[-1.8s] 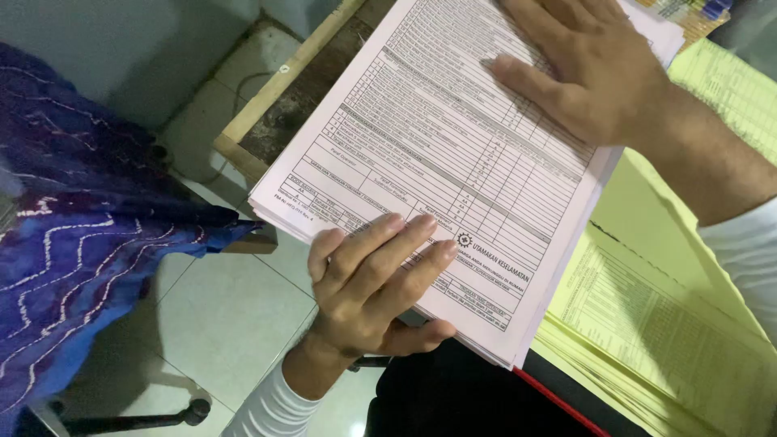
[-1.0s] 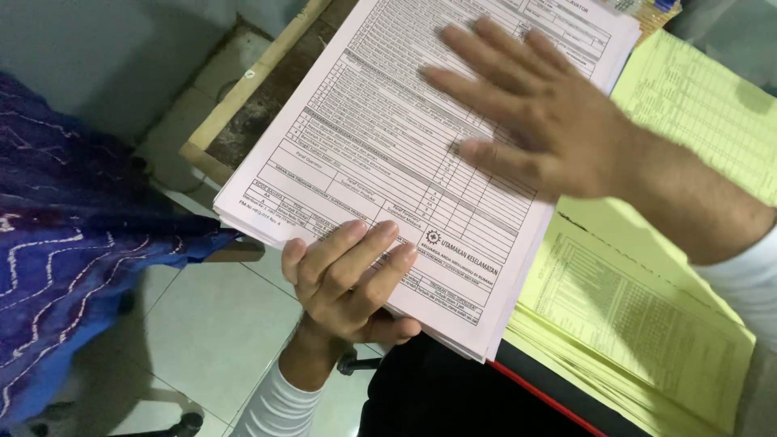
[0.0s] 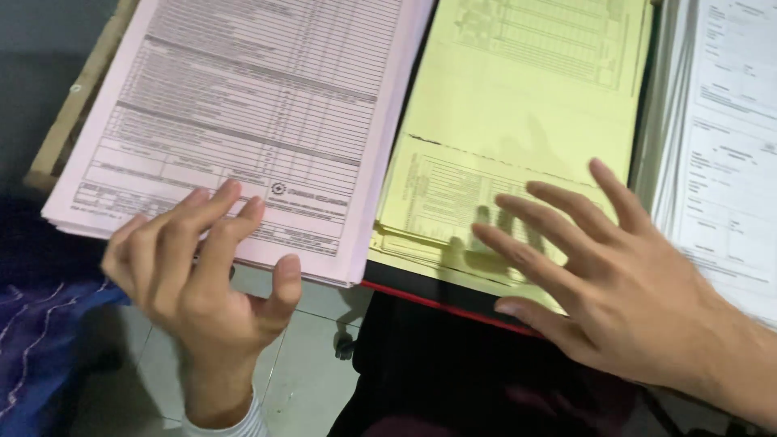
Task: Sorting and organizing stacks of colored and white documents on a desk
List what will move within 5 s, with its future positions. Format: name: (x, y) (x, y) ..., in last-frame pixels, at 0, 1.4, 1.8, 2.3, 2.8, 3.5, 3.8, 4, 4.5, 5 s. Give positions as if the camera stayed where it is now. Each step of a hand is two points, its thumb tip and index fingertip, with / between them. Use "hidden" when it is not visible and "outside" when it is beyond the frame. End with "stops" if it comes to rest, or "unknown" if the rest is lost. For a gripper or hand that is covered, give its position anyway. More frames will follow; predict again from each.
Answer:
yellow form with flower logo: hidden outside outside outside (737, 198) (548, 122) (539, 98) stops
left hand: (290, 261)/(260, 214) (575, 272)/(558, 228) (753, 351)/(763, 312) outside (752, 323)/(748, 323) (576, 285)/(580, 280) (543, 247)/(552, 247) (531, 245)/(544, 240) (543, 260)/(533, 228) (545, 257)/(523, 232)
right hand: (507, 316)/(477, 227) outside outside outside outside (616, 277)/(598, 272) (592, 249)/(570, 240) (577, 245)/(559, 231) (573, 281)/(556, 203) (517, 177)/(496, 82)

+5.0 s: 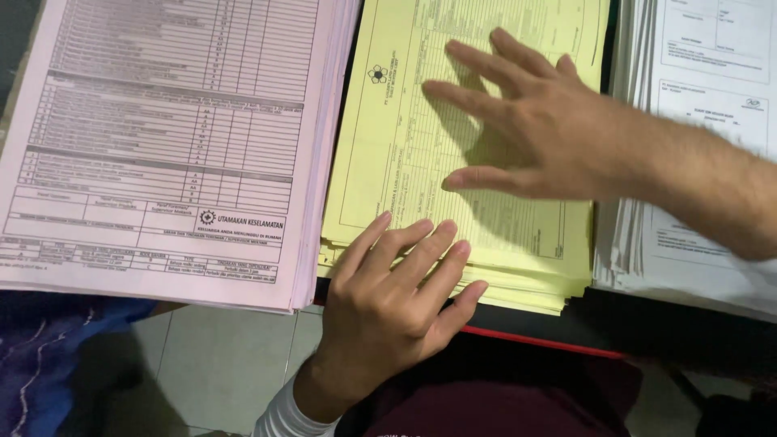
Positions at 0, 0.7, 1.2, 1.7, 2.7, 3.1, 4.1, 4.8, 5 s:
left hand: (486, 274)/(461, 248) (498, 243)/(426, 117) (497, 243)/(424, 121) (495, 242)/(433, 121) (703, 322)/outside (751, 324)/(774, 303) (751, 320)/outside outside outside
right hand: (457, 185)/(428, 82) (466, 147)/outside (441, 185)/(402, 91) (453, 129)/(442, 31) outside outside outside outside outside

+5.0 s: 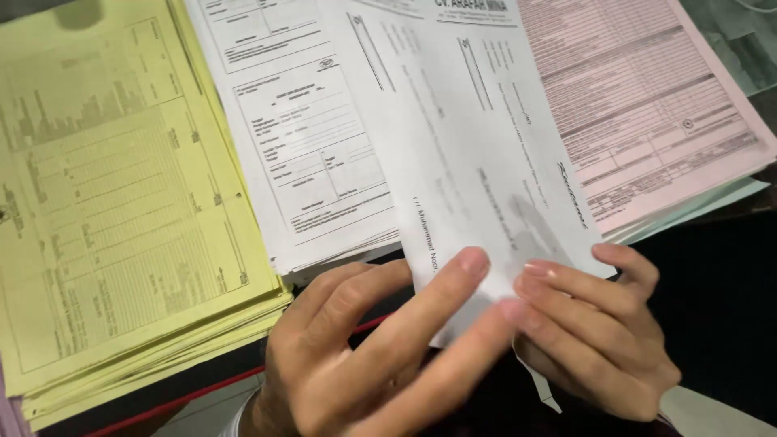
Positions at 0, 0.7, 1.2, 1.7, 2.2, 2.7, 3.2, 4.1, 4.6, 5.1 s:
white Kwitansi receipt sheet: (467, 140) (366, 87) (365, 76) (357, 79) stops
left hand: (464, 340)/(496, 308) (328, 244)/(329, 227) (335, 245)/(310, 225) (342, 250)/(309, 222) (415, 193)/(421, 133) (337, 84)/(350, 4) (334, 90)/(346, 2) (345, 94)/outside (350, 100)/(360, 8) (386, 87)/(361, 61)
right hand: (522, 329)/(522, 315) (437, 218)/(419, 231) (439, 214)/(417, 216) (419, 226)/(409, 206) (414, 233)/(410, 217) (430, 266)/(406, 207) (357, 117)/outside (399, 194)/(345, 100) (489, 317)/(430, 203) (593, 223)/(604, 160)

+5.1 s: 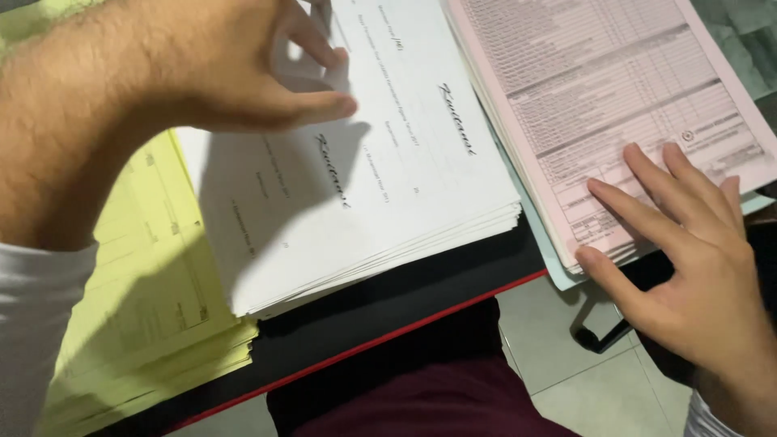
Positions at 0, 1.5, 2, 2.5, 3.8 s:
pink checklist sheet: (601, 79) (573, 129) (232, 245) outside outside
left hand: (354, 112)/(329, 79) (533, 270)/(542, 367) outside outside outside
right hand: (584, 255)/(597, 188) (663, 266)/(680, 257) (416, 353)/(390, 356) outside outside

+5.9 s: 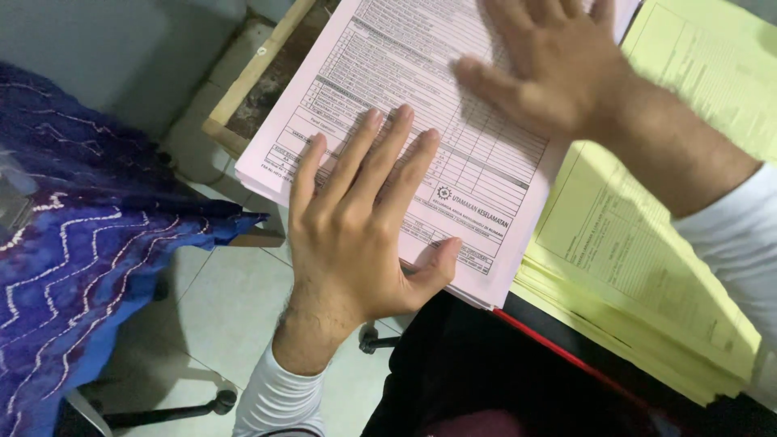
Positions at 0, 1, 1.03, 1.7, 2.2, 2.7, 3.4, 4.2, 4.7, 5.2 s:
left hand: (457, 238)/(433, 132) (458, 245)/(430, 137) (458, 245)/(431, 137) (470, 213)/(466, 158) (715, 331)/(732, 299) outside outside outside outside (634, 323)/(707, 300)
right hand: (445, 91)/outside (474, 250)/(435, 138) (480, 276)/(436, 162) (636, 319)/(655, 266) (691, 390)/(733, 332) outside outside outside outside outside

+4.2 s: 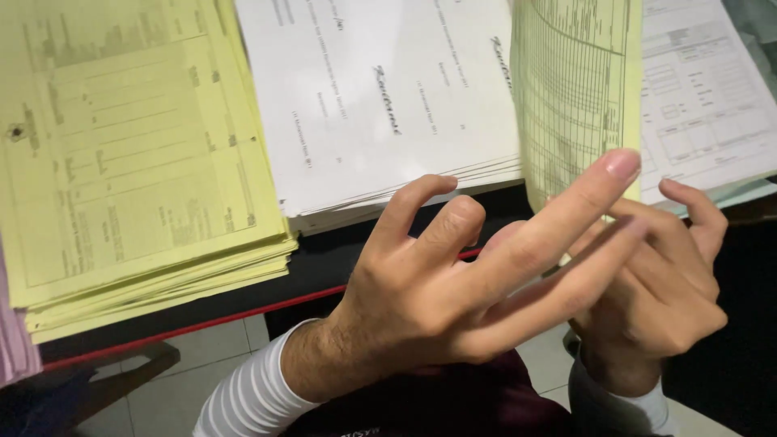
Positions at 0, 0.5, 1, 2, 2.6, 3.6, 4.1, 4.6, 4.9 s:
yellow sheet with grid table: (577, 79) (291, 157) (91, 140) (103, 123) (124, 118) stops
left hand: (556, 234)/(613, 226) (215, 298)/(242, 279) (100, 309)/(68, 267) (164, 274)/(126, 232) (168, 275)/(141, 236) (169, 274)/(143, 231) (166, 277)/(152, 247) (167, 273)/(144, 233) (149, 277)/(137, 239)
right hand: (591, 243)/(562, 252) (479, 237)/(451, 210) (283, 205)/(193, 188) (207, 260)/(135, 198) (91, 159)/(62, 81) (51, 183)/(16, 65) (87, 218)/(38, 113) (93, 160)/(33, 40) (102, 199)/(71, 148)

